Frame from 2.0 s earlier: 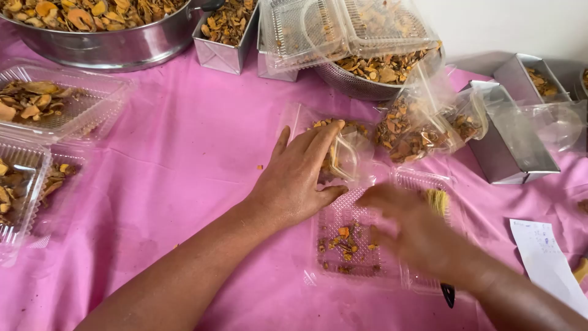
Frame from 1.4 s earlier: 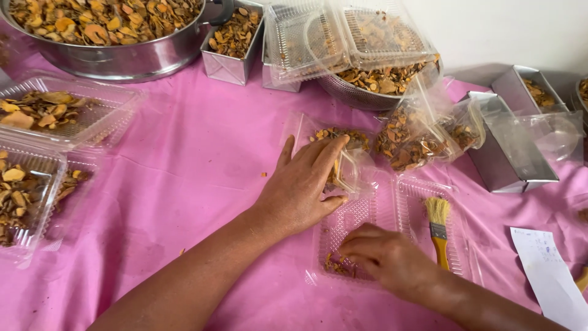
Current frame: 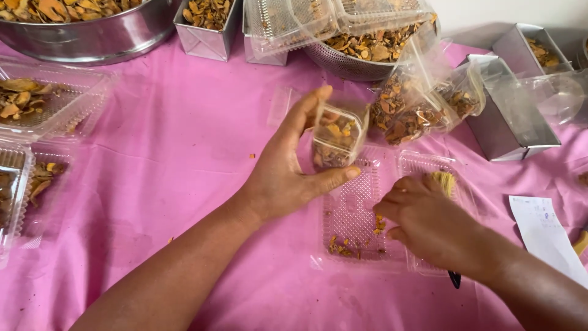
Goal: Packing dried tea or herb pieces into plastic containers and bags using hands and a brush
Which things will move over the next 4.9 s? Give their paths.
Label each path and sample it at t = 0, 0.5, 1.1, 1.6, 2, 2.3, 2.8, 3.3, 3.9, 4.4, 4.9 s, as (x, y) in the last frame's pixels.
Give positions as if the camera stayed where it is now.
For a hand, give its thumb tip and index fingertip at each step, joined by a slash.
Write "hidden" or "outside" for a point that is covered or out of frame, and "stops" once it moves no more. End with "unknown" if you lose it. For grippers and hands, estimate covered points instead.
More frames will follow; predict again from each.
small clear zip bag of dried herbs: (338, 136) (340, 138) (352, 163) (340, 141) (344, 142) (343, 141) (344, 144) (344, 154) (352, 153) (351, 153) (357, 157)
left hand: (353, 174)/(325, 90) (353, 180)/(328, 95) (351, 192)/(358, 127) (362, 173)/(334, 96) (357, 174)/(327, 97) (354, 173)/(327, 98) (356, 176)/(331, 103) (366, 184)/(344, 109) (366, 183)/(343, 110) (362, 185)/(340, 110) (373, 186)/(353, 117)
right hand: (389, 240)/(379, 219) (376, 221)/(376, 226) (395, 163)/(393, 163) (409, 165)/(401, 156) (370, 253)/(328, 255) (360, 258)/(349, 265) (367, 223)/(368, 227) (382, 137)/(357, 134) (386, 273)/(337, 265) (378, 236)/(364, 252) (387, 150)/(361, 133)

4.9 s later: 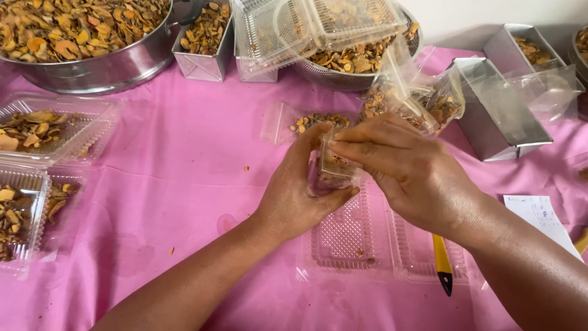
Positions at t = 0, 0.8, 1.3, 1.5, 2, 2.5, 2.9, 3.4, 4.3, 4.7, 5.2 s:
small clear zip bag of dried herbs: (334, 165) (383, 154) (375, 170) (374, 175) (380, 159) (377, 169) (375, 166) (377, 154) (525, 109) (450, 102) (445, 102)
left hand: (351, 192)/(329, 128) (391, 138)/(392, 118) (386, 148)/(388, 142) (383, 153)/(388, 149) (382, 145)/(382, 135) (385, 148)/(387, 144) (378, 140)/(378, 135) (375, 133)/(371, 132) (373, 140)/(377, 130) (376, 272)/(379, 245) (381, 283)/(408, 272)
right hand: (356, 157)/(329, 143) (423, 150)/(412, 154) (387, 184)/(372, 181) (385, 187)/(367, 185) (405, 141)/(400, 142) (388, 157)/(399, 135) (392, 153)/(390, 144) (400, 140)/(396, 141) (565, 86)/(559, 97) (471, 108)/(473, 108) (445, 174)/(434, 148)

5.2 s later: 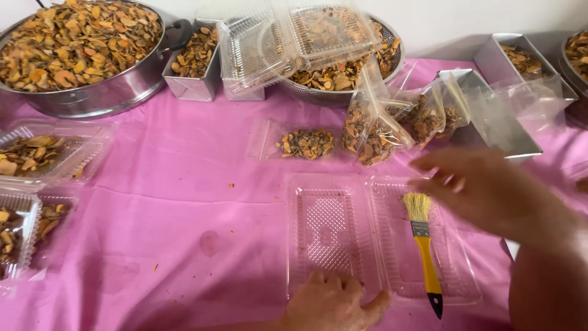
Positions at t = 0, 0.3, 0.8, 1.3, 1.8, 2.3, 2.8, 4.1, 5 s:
nearly empty clear clamshell container: (370, 239) (347, 253) (323, 268) (258, 278) (275, 9) (297, 28) (294, 45) stops
yellow-handled brush with black tip: (424, 250) (403, 261) (395, 274) (417, 238) (407, 240) (405, 233) (396, 234) (400, 240) (458, 241)
clear clamshell container of dried herb slices: (23, 187) (23, 187) (23, 187) (23, 187) (23, 187) (23, 187) (23, 187) (98, 209) (330, 254)
left hand: (363, 301)/(389, 290) (339, 301)/(364, 294) (327, 308)/(340, 306) (238, 330)/(264, 313) (249, 34)/(276, 42) (316, 74)/(325, 14) (177, 101)/(187, 46) (124, 261)/(147, 232) (209, 287)/(268, 228)
right hand: (420, 191)/(409, 164) (386, 263)/(396, 248) (393, 271)/(378, 264) (417, 237)/(401, 235) (403, 249)/(384, 241) (404, 250)/(383, 240) (400, 252)/(382, 240) (402, 251)/(385, 237) (472, 229)/(449, 215)

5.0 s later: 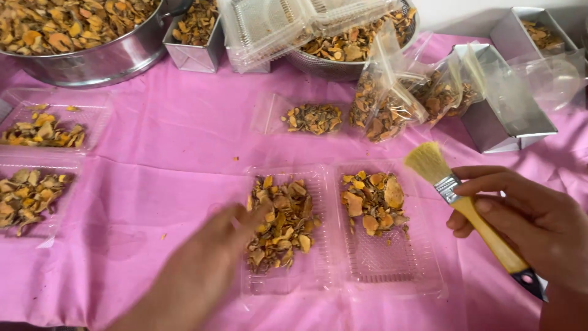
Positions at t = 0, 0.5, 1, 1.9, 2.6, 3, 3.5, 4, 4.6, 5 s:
yellow-handled brush with black tip: (473, 216) (385, 210) (364, 190) (343, 187) (332, 179) (368, 185) (371, 185) (379, 167) (337, 213) (372, 209)
clear clamshell container of dried herb slices: (335, 230) (339, 229) (351, 235) (380, 235) (382, 233) (378, 229) (378, 231) (378, 231) (376, 234) (361, 223)
left hand: (214, 259)/(273, 203) (254, 169)/(260, 164) (257, 173)/(266, 172) (292, 173)/(299, 163) (293, 170)/(297, 167) (294, 169)/(297, 163) (294, 169)/(298, 163) (289, 170)/(297, 163) (290, 170)/(294, 167) (278, 161)/(281, 158)
right hand: (483, 207)/(459, 193) (389, 217)/(367, 176) (367, 204)/(357, 151) (324, 187)/(310, 170) (317, 186)/(305, 176) (345, 196)/(335, 191) (348, 196)/(337, 194) (359, 175)/(353, 171) (318, 223)/(306, 222) (353, 220)/(339, 214)

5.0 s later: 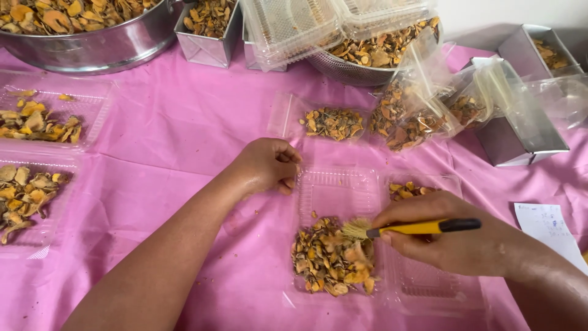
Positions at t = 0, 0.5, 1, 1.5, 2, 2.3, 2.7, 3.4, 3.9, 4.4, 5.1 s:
yellow-handled brush with black tip: (409, 228) (382, 208) (386, 199) (450, 187) (472, 190) (457, 207) (447, 217) (461, 189) (456, 193) (443, 250) (438, 192)
left hand: (297, 169)/(300, 166) (293, 168)/(297, 164) (290, 170)/(299, 167) (290, 168)/(297, 168) (294, 169)/(295, 168) (287, 165)/(291, 158) (342, 226)/(344, 231) (322, 180)/(333, 176) (294, 230)/(299, 241) (313, 216)/(329, 201) (312, 215)/(326, 226)
right hand: (388, 238)/(371, 230) (363, 214)/(347, 212) (367, 209)/(355, 213) (421, 197)/(406, 189) (451, 196)/(443, 193) (427, 210)/(421, 190) (415, 214)/(403, 192) (423, 186)/(408, 175) (420, 192)/(409, 179) (402, 250)/(384, 231) (405, 191)/(395, 182)

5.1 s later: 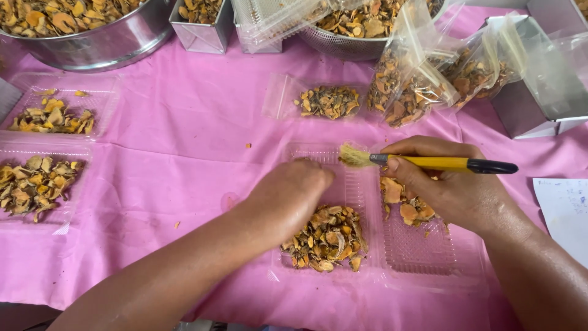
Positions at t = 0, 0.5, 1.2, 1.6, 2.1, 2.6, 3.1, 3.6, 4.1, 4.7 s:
yellow-handled brush with black tip: (425, 163) (426, 166) (426, 176) (429, 173) (420, 179) (404, 180) (416, 176) (406, 191) stops
left hand: (302, 192)/(316, 202) (315, 218)/(321, 228) (308, 158)/(305, 155) (293, 181)/(304, 183) (298, 225)/(308, 230) (310, 163)/(314, 157) (289, 157)/(303, 150) (314, 220)/(320, 228) (317, 232)/(331, 238) (340, 213)/(348, 219)
right hand: (390, 163)/(381, 155) (393, 167)/(383, 161) (389, 175)/(378, 167) (391, 172)/(379, 161) (387, 179)/(372, 172) (372, 180)/(364, 167) (387, 177)/(375, 172) (384, 195)/(377, 180) stops

